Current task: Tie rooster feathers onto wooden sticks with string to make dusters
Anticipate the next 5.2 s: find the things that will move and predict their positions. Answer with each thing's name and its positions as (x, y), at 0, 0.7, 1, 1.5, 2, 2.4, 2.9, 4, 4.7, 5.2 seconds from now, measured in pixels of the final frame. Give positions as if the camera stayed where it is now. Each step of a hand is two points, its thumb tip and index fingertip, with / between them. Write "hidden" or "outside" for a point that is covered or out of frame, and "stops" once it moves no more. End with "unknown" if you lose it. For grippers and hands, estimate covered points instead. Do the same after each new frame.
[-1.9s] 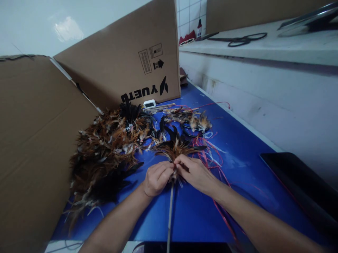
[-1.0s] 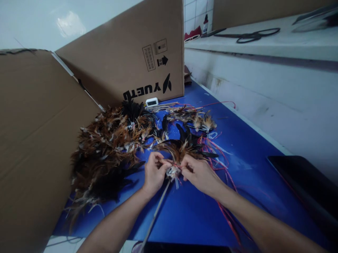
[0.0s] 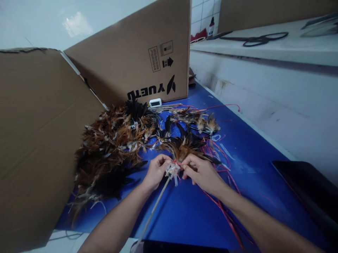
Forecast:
feather duster on wooden stick: (174, 168) (173, 168) (169, 163) (161, 160) (152, 157) (152, 154) (151, 153) (146, 150) stops
tangled red string: (220, 169) (220, 169) (220, 169) (204, 162) (209, 166) (211, 170) (206, 142) (199, 158) (187, 156) (183, 152)
left hand: (172, 160)/(171, 162) (174, 160)/(178, 168) (167, 155)/(175, 162) (159, 152)/(167, 157) (152, 149)/(159, 152) (149, 148)/(158, 148) (148, 147)/(157, 147) (144, 145)/(152, 145) (146, 145)/(153, 147) (144, 144)/(150, 144)
right hand: (184, 166)/(183, 168) (182, 167)/(181, 169) (182, 168)/(181, 169) (188, 163)/(188, 163) (218, 192)/(214, 185) (223, 157)/(223, 146) (242, 47)/(259, 34) (198, 131)/(196, 127) (195, 115)/(194, 115) (190, 150)/(185, 139)

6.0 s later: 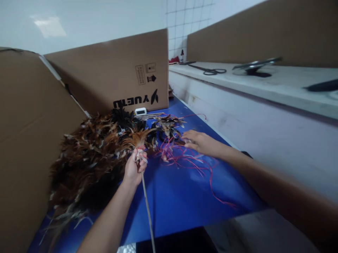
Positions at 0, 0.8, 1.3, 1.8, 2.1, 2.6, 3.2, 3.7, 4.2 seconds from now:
feather duster on wooden stick: (139, 155) (148, 163) (152, 161) (151, 152) (142, 153) (140, 153) (140, 152) (152, 159) hidden
tangled red string: (177, 155) (182, 162) (191, 162) (179, 154) (171, 150) (173, 155) stops
left hand: (138, 149)/(143, 149) (146, 157)/(153, 156) (149, 156)/(156, 156) (149, 148)/(155, 147) (140, 147)/(146, 146) (136, 148)/(142, 146) (137, 148)/(143, 147) (149, 151)/(156, 154) unknown
right hand: (186, 144)/(181, 141) (261, 237)/(240, 218) (228, 229)/(220, 201) (189, 184)/(186, 162) (179, 158)/(178, 148) (177, 174)/(171, 173) (197, 149)/(191, 148) (180, 164)/(177, 162) (90, 221)/(89, 223)

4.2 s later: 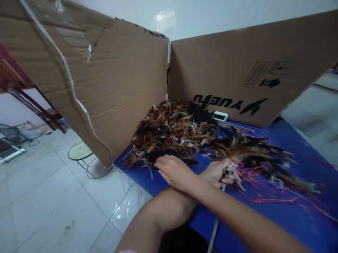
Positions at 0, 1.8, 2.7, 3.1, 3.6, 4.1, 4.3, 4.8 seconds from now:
feather duster on wooden stick: hidden hidden hidden (233, 168) (237, 169) (242, 169) (243, 170) (245, 173)
black feather bunch: (168, 155) (181, 136) stops
small feather tuft: hidden (154, 146) (199, 173) (268, 163) (240, 156) (249, 157) (250, 158) hidden
right hand: (161, 169)/(158, 169) (158, 147)/(156, 148) (212, 168)/(205, 168) (290, 170)/(292, 172) (247, 170)/(243, 167) (258, 166)/(254, 172) (254, 166)/(251, 172) (249, 168)/(251, 174)

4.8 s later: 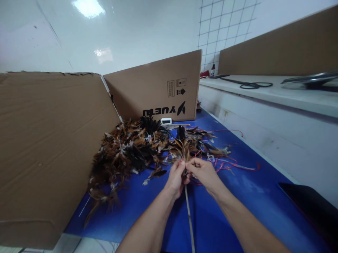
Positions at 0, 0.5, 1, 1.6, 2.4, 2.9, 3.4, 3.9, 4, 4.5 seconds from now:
feather duster on wooden stick: (185, 169) (185, 169) (187, 170) (186, 171) (185, 170) (183, 173) (182, 174) (182, 175) (181, 176) (180, 170)
dark brown feather tuft: (155, 174) (155, 174) (155, 174) (155, 174) (155, 174) (155, 174) (151, 179) (154, 170) (158, 168) (183, 173)
right hand: (185, 164)/(188, 168) (186, 164)/(186, 166) (187, 159)/(189, 163) (185, 160)/(187, 163) (185, 160)/(187, 162) (184, 163)/(184, 161) (150, 180)/(148, 182) (145, 166)/(146, 161) (153, 160)/(153, 152) (195, 178)/(190, 177)

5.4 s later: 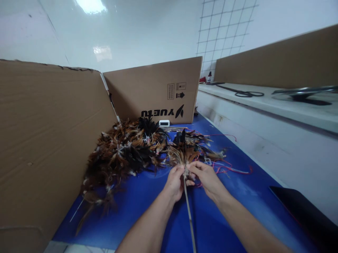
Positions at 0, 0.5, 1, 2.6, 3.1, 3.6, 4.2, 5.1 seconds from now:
feather duster on wooden stick: (185, 171) (185, 172) (187, 174) hidden hidden (176, 174) (180, 169) (187, 171)
light brown feather tuft: hidden hidden hidden (106, 197) (101, 196) (140, 148) (195, 158) (195, 162)
right hand: (187, 165)/(189, 170) (187, 166)/(190, 170) (189, 169)/(192, 172) (122, 193)/(115, 199) (109, 191)/(108, 193) (141, 159)/(146, 160) (191, 165)/(194, 170) (191, 167)/(193, 171)

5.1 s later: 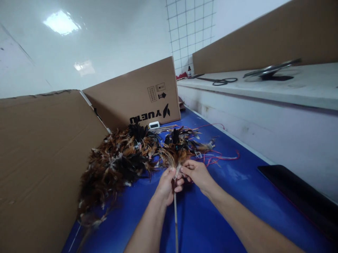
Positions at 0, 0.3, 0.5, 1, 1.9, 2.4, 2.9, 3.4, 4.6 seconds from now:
feather duster on wooden stick: (176, 172) (177, 172) (178, 173) (177, 174) (180, 174) (186, 176) (185, 176) (181, 181) (179, 187)
left hand: (176, 167)/(178, 172) (177, 167)/(180, 171) (177, 167)/(179, 171) (178, 168)/(180, 170) (185, 171)/(183, 174) (194, 178)/(191, 175) (183, 168)/(190, 179) (187, 178)/(188, 184) (186, 182)/(191, 188)
right hand: (180, 167)/(182, 170) (181, 167)/(182, 170) (181, 168)/(182, 170) (181, 169)/(183, 172) (176, 165)/(175, 168) (179, 161)/(177, 171) (179, 161)/(174, 170) (176, 165)/(171, 176) (176, 170)/(171, 179)

